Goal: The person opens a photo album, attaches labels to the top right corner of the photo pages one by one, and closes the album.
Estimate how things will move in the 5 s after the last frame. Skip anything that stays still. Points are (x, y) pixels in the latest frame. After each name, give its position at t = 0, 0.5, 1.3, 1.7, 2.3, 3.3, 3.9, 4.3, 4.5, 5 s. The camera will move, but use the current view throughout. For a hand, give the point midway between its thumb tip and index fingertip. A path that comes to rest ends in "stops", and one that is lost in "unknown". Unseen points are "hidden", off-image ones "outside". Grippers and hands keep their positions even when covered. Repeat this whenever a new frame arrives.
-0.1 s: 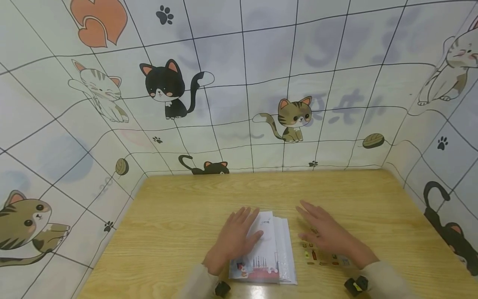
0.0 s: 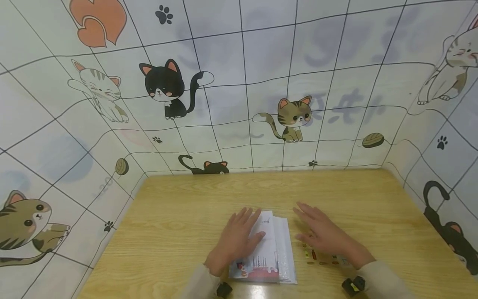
white photo album: (262, 247) (262, 247) (263, 247) (263, 247) (262, 246) (260, 247) (252, 246) (249, 246) (247, 246) (243, 246)
left hand: (265, 221) (274, 225) (275, 227) (271, 224) (262, 218) (236, 207) (213, 207) (207, 208) (204, 209) (196, 212)
right hand: (298, 222) (286, 233) (280, 241) (279, 241) unknown

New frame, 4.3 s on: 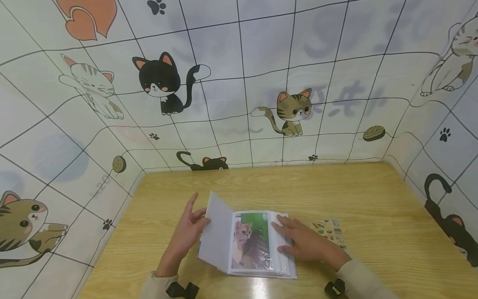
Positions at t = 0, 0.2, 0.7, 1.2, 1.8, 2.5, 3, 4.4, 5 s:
left hand: (206, 205) (203, 206) (195, 209) (190, 212) (188, 218) (190, 222) (191, 221) (229, 224) (269, 238)

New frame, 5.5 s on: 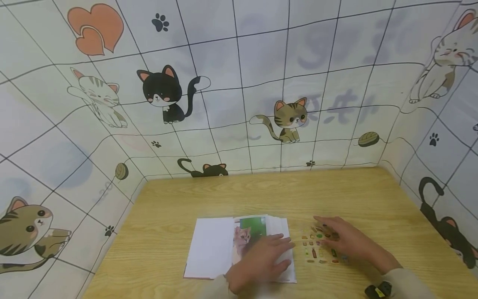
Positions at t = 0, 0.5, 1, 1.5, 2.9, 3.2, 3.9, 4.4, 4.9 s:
left hand: (295, 253) (318, 268) (323, 274) (321, 271) (321, 271) (322, 270) (322, 264) (304, 235) (301, 228)
right hand: (320, 230) (320, 230) (321, 231) (320, 232) (317, 223) (318, 223) (321, 223) stops

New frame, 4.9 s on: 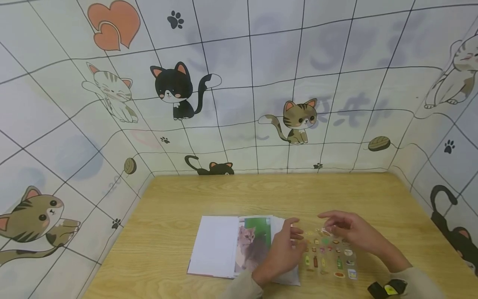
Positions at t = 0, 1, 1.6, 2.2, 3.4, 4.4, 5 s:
clear sticker sheet: (329, 254) (324, 257) (320, 260) (318, 264) (316, 268) stops
right hand: (328, 223) (325, 226) (316, 232) (311, 235) (311, 238) (313, 239) (315, 239)

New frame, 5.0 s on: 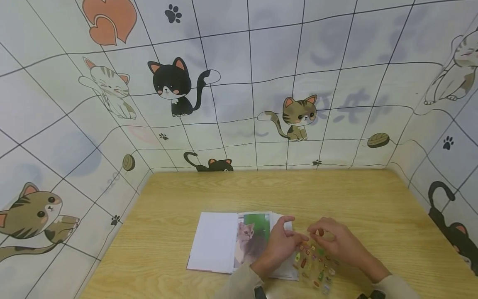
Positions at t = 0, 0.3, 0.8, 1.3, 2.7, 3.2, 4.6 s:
clear sticker sheet: (315, 263) (315, 261) (320, 256) (325, 256) (320, 251) stops
small sticker label: (310, 233) (319, 226) (323, 224) (324, 223) (321, 225) (319, 225) (308, 224)
left hand: (303, 227) (301, 228) (303, 227) (306, 228) (302, 228) (288, 232) (273, 248)
right hand: (314, 236) (320, 225) (324, 222) (325, 223) (323, 224) (322, 224) (309, 223)

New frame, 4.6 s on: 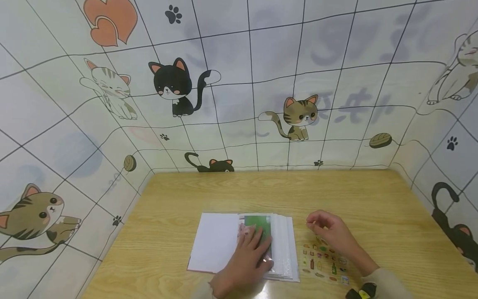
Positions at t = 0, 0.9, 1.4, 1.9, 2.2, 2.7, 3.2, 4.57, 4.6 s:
small sticker label: (309, 225) (282, 223) (270, 220) stops
right hand: (310, 224) (283, 223) (273, 218) stops

